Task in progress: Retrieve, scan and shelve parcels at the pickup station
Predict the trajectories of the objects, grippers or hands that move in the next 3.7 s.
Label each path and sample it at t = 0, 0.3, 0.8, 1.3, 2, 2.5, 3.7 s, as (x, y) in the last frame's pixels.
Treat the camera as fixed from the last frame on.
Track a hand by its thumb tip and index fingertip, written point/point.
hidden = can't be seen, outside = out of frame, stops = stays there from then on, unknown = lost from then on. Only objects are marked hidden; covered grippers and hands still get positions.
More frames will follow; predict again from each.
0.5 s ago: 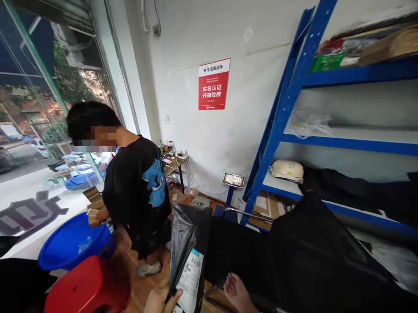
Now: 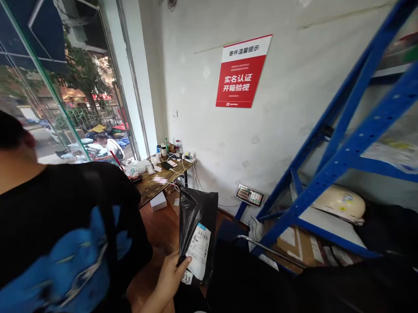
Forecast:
black plastic parcel with white label: (197, 235) (185, 202) (161, 189) (150, 179) (146, 175) (145, 176) (139, 173)
smartphone with lit pink screen: (160, 180) (160, 180) (160, 180) (161, 178) (162, 181) (162, 182) (158, 163)
left hand: (190, 257)/(193, 262) (181, 213)/(182, 220) (164, 188)/(163, 199) (152, 179)/(152, 188) (148, 173)/(149, 182) stops

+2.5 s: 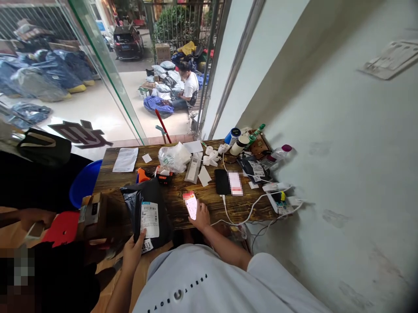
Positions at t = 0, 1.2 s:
black plastic parcel with white label: (149, 215) (147, 197)
smartphone with lit pink screen: (191, 205) (179, 228)
left hand: (146, 229)/(146, 234) (152, 220)/(154, 223)
right hand: (190, 217)/(197, 200) (184, 211)/(173, 215)

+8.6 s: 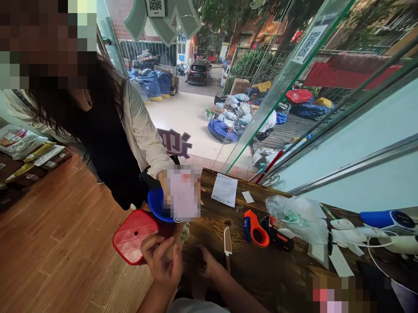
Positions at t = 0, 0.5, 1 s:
smartphone with lit pink screen: (330, 301) (330, 301) (343, 312)
left hand: (172, 242)/(171, 240) (204, 273)/(206, 279) outside
right hand: (199, 245)/(199, 255) (279, 273)/(279, 268) outside/(364, 311)

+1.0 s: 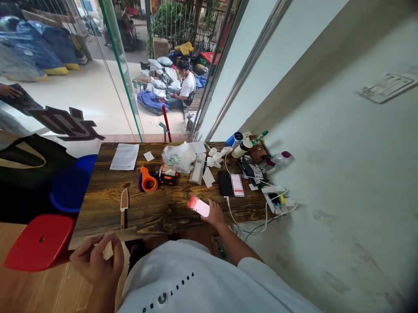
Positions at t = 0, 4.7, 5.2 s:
right hand: (202, 216)/(208, 200) (201, 217)/(205, 203) (197, 218)/(196, 208)

